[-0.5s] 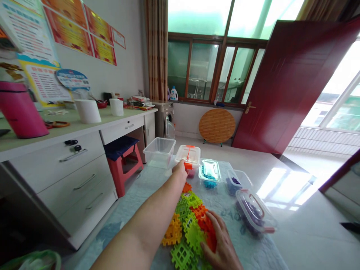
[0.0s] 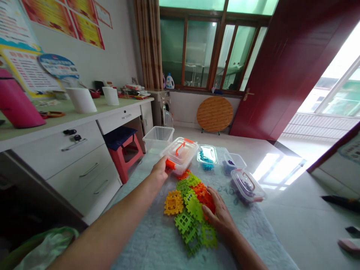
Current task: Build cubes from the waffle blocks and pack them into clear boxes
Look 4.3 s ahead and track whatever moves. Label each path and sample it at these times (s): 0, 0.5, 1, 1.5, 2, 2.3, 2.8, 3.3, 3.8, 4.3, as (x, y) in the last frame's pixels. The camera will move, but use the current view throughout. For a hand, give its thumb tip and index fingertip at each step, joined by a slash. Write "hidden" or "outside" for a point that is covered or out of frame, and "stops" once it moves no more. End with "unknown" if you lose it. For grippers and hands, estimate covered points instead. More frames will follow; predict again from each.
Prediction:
clear box with orange latches: (174, 158) (155, 174) (149, 187) (156, 192) (156, 192) (154, 193) (152, 196) (155, 191) (164, 195) (175, 188)
clear lid with orange handle: (174, 150) (155, 166) (149, 179) (156, 183) (156, 182) (154, 183) (155, 178) (214, 216) (218, 223) (227, 222)
green, orange and yellow waffle blocks: (191, 209) (191, 211) (187, 219) (185, 225) stops
red and yellow waffle blocks: hidden hidden hidden hidden hidden hidden hidden (151, 194) (158, 195) (187, 212)
right hand: (205, 206)/(205, 191) (186, 180)/(187, 171) (188, 198)/(186, 191) (180, 170)/(180, 174) (182, 172)/(181, 179) (176, 168)/(172, 164) (174, 169)/(170, 172) (229, 207)/(226, 203) (232, 215)/(228, 211) (237, 213)/(236, 209)

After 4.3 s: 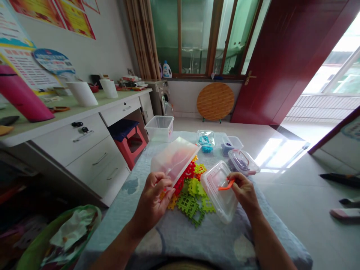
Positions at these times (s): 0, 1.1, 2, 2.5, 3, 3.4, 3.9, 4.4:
clear box with orange latches: (174, 162) (155, 159) (173, 179) (177, 171) (172, 166) (172, 164) (173, 164) (172, 167)
clear lid with orange handle: (222, 190) (209, 170) (173, 166) (177, 158) (172, 159) (171, 157) (173, 158) (172, 161)
red and yellow waffle blocks: (183, 174) (183, 197) stops
left hand: (170, 189)/(173, 187) (131, 167)/(126, 163) (152, 166)/(151, 159) (153, 161)/(149, 155) (153, 167)/(141, 149) (155, 164)/(145, 145) (156, 165)/(144, 147) (156, 163)/(149, 150)
right hand: (231, 184)/(230, 181) (225, 165)/(223, 161) (188, 158)/(181, 153) (204, 156)/(201, 156) (196, 164)/(197, 152) (196, 160)/(196, 152) (195, 156)/(193, 152) (196, 155)/(193, 155)

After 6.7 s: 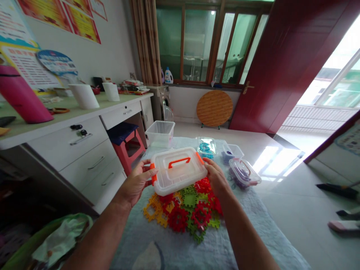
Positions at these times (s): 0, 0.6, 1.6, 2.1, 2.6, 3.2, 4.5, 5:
clear box with orange latches: (178, 174) (180, 153) (183, 140) stops
clear lid with orange handle: (178, 167) (180, 148) (184, 132) stops
small clear box: (206, 149) (206, 149) (206, 149) (206, 149) (207, 156) (208, 169) (198, 175) (197, 176)
small clear lid: (206, 145) (206, 145) (206, 145) (206, 145) (207, 152) (209, 164) (198, 170) (197, 171)
blue waffle blocks: (206, 151) (206, 151) (206, 151) (206, 151) (207, 158) (208, 168) (197, 176) (196, 177)
left hand: (158, 169)/(154, 162) (161, 156)/(158, 151) (182, 138)/(176, 141) (185, 144)/(182, 145) unknown
right hand: (205, 164)/(202, 158) (217, 164)/(214, 161) (220, 179)/(218, 178) (220, 179)/(217, 178) (219, 179)/(217, 179) (219, 172)/(216, 174) (213, 180)/(215, 178) (211, 183)/(211, 177)

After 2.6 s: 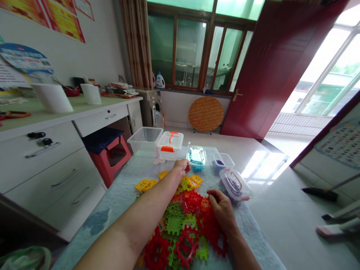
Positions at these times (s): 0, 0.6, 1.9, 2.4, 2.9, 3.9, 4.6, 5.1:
small clear box: (196, 169) (195, 186) (183, 195) (181, 197) (180, 198) (165, 181) (140, 181) (174, 197)
small clear lid: (196, 163) (196, 180) (183, 189) (182, 191) (182, 188) (211, 188) (212, 186) (188, 192)
blue waffle blocks: (195, 172) (194, 186) (181, 195) (181, 197) (181, 194) (170, 178) (170, 203) (170, 203)
right hand: (209, 195)/(206, 195) (208, 188)/(205, 189) (201, 199)/(203, 196) (198, 204)/(199, 195) (198, 203)/(201, 198) (206, 200)/(202, 190) (204, 202)/(202, 192) (202, 197)/(200, 190)

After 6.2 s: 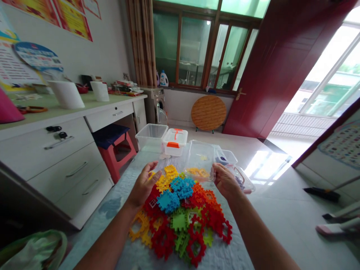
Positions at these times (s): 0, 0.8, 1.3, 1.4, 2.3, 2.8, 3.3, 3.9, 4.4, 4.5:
small clear box: (201, 163) (195, 150) (193, 146) stops
small clear lid: (201, 157) (195, 146) (193, 141) stops
clear box with pink latches: (242, 182) (242, 182) (242, 182) (242, 182) (235, 182) (207, 182) (175, 193) stops
clear lid with white handle: (242, 178) (242, 178) (242, 178) (242, 178) (236, 177) (208, 177) (175, 185) (175, 187) stops
purple waffle blocks: (240, 184) (240, 184) (240, 184) (240, 184) (235, 184) (208, 183) (176, 194) stops
left hand: (160, 172)/(159, 164) (154, 177)/(153, 172) (155, 179)/(153, 173) (156, 180)/(155, 174) (159, 179)/(161, 177) (158, 178)/(158, 174) (163, 184)/(163, 175) (156, 179)/(161, 172) (160, 181)/(163, 172) (160, 182)/(164, 172)
right hand: (212, 164)/(214, 168) (201, 153)/(204, 153) (200, 147)/(202, 146) (200, 146)/(202, 146) (237, 170)/(236, 169) (215, 174)/(211, 174) (187, 186)/(184, 176) (193, 183)/(191, 179) unknown

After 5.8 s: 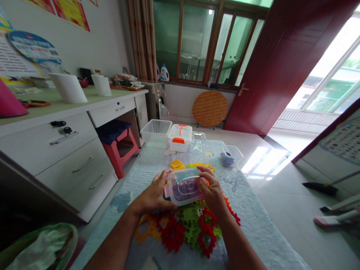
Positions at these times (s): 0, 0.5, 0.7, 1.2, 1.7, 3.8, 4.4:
clear box with pink latches: (184, 189) (169, 180) (171, 177) (160, 166) (186, 177) hidden (186, 174)
clear lid with white handle: (187, 184) (204, 174) (203, 175) (206, 176) (207, 173) hidden (187, 168)
purple waffle blocks: (186, 190) (168, 183) (173, 183) (194, 193) stops
left hand: (175, 208)/(173, 171) (168, 181)/(161, 158) (170, 176)/(164, 156) (152, 163)/(150, 146) (176, 171)/(176, 158) unknown
right hand: (198, 178)/(196, 180) (211, 171)/(205, 172) (209, 172)/(204, 173) (210, 173)/(207, 175) (214, 173)/(209, 167) unknown

